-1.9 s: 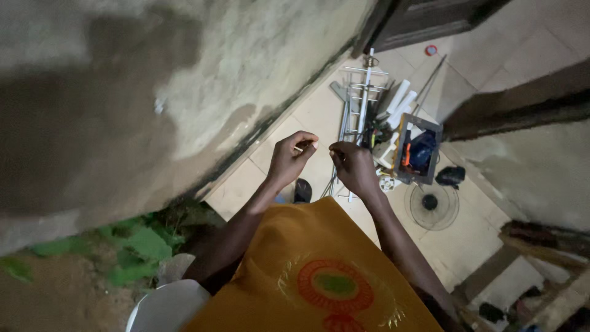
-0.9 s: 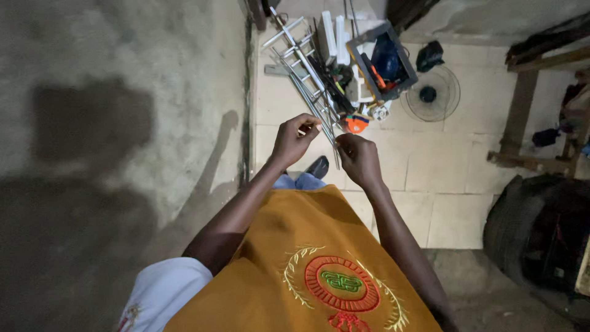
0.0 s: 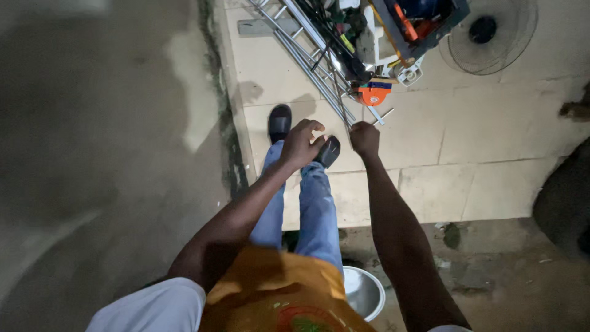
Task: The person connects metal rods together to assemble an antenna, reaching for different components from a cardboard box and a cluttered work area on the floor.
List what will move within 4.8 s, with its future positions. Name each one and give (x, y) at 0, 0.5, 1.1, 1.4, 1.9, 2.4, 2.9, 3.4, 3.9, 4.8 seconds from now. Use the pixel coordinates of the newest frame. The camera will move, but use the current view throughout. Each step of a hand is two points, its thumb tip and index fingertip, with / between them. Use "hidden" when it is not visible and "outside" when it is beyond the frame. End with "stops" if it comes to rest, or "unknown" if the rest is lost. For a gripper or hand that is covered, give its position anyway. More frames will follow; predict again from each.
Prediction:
thick black tube: (331, 39) (338, 43) (335, 40) (331, 39) (331, 33) (302, 70) (300, 129) (435, 305) outside outside
left hand: (325, 139)/(322, 129) (330, 104)/(327, 93) (331, 101)/(329, 93) (334, 105)/(331, 95) (331, 124)/(327, 114) (334, 109)/(328, 104) (361, 136)/(345, 150) (430, 265)/(400, 263) outside outside
right hand: (354, 130)/(353, 128) (354, 89)/(371, 73) (357, 81)/(363, 78) (350, 81)/(357, 79) (354, 124)/(357, 125) (352, 191)/(351, 187) (355, 247)/(357, 235) (385, 306)/(395, 286) outside outside

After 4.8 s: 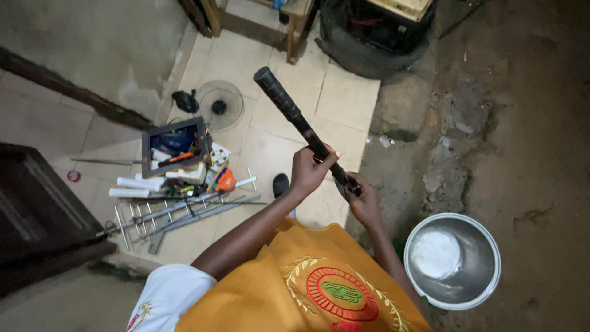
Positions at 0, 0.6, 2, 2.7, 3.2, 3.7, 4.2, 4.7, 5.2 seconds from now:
thick black tube: (305, 130) (283, 76) outside outside outside outside outside outside outside
left hand: (338, 154)/(332, 155) (318, 88)/(314, 93) outside outside outside outside outside outside outside
right hand: (346, 190)/(345, 174) (328, 127)/(335, 115) outside outside outside outside outside outside outside

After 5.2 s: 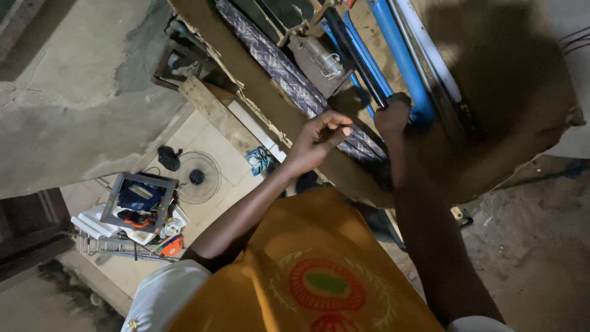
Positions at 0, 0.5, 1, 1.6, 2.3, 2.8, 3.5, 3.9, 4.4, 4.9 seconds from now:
thick black tube: (358, 57) (352, 67) (370, 91) (370, 91) (370, 91) hidden hidden hidden hidden hidden
left hand: (349, 131)/(350, 124) (358, 134)/(360, 127) (342, 136)/(345, 129) (279, 154)/(280, 147) (177, 253)/(176, 247) (123, 322)/(123, 317) outside outside outside outside
right hand: (385, 106)/(387, 103) (380, 106)/(391, 91) (357, 135)/(360, 127) (300, 146)/(299, 137) (182, 256)/(182, 248) (128, 314)/(127, 305) outside outside outside outside

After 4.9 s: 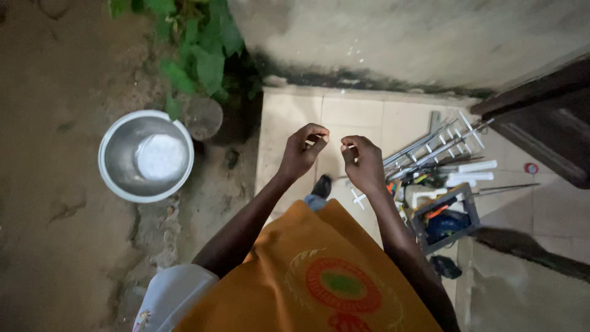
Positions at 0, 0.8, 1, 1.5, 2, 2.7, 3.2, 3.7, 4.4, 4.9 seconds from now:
thin rusty rebar rod: hidden hidden hidden (379, 168) (379, 168) (379, 168) (375, 170) (378, 169) (396, 160) (402, 156)
left hand: (326, 140)/(326, 136) (393, 59)/(395, 58) (404, 49)/(406, 50) (454, 98)/(454, 99) (431, 128)/(435, 129) (366, 135)/(369, 135) (355, 150)/(358, 151) (359, 150)/(361, 151) (356, 157)/(358, 157) (356, 151)/(356, 151)
right hand: (344, 147)/(344, 140) (402, 75)/(406, 72) (405, 74)/(409, 73) (445, 117)/(448, 119) (424, 149)/(424, 152) (346, 159)/(345, 159) (339, 172)/(338, 172) (340, 172)/(344, 174) (356, 163)/(351, 162) (352, 161)/(348, 161)

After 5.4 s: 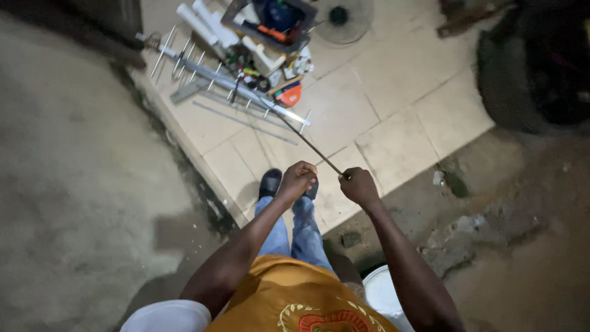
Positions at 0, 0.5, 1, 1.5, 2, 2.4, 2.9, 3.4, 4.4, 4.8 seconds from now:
thin rusty rebar rod: (293, 129) (287, 129) (371, 155) (519, 174) (573, 130) outside outside outside outside outside
left hand: (314, 173)/(315, 172) (329, 183)/(328, 193) (377, 202)/(380, 203) (480, 264)/(477, 260) (517, 245)/(516, 244) outside outside outside outside outside
right hand: (340, 177)/(344, 177) (346, 222)/(347, 225) (380, 259)/(377, 257) (437, 282)/(427, 282) (482, 239)/(482, 229) (536, 170)/(529, 159) (546, 125)/(535, 135) outside outside outside

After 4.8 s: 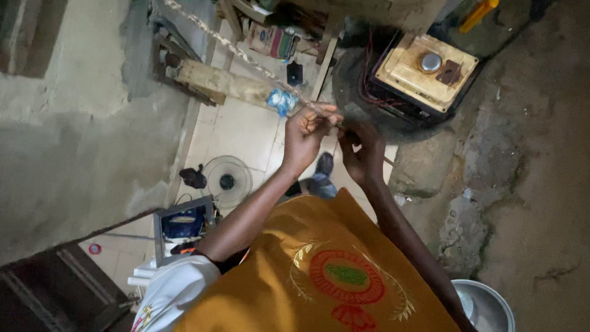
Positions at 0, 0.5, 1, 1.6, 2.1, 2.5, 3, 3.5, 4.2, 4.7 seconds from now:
thin rusty rebar rod: (293, 92) (337, 37) outside outside outside outside outside outside outside outside
left hand: (333, 120)/(333, 111) (345, 35)/(347, 23) outside outside outside outside outside outside outside outside
right hand: (341, 131)/(345, 127) (366, 54)/(369, 46) outside outside outside outside outside outside outside outside

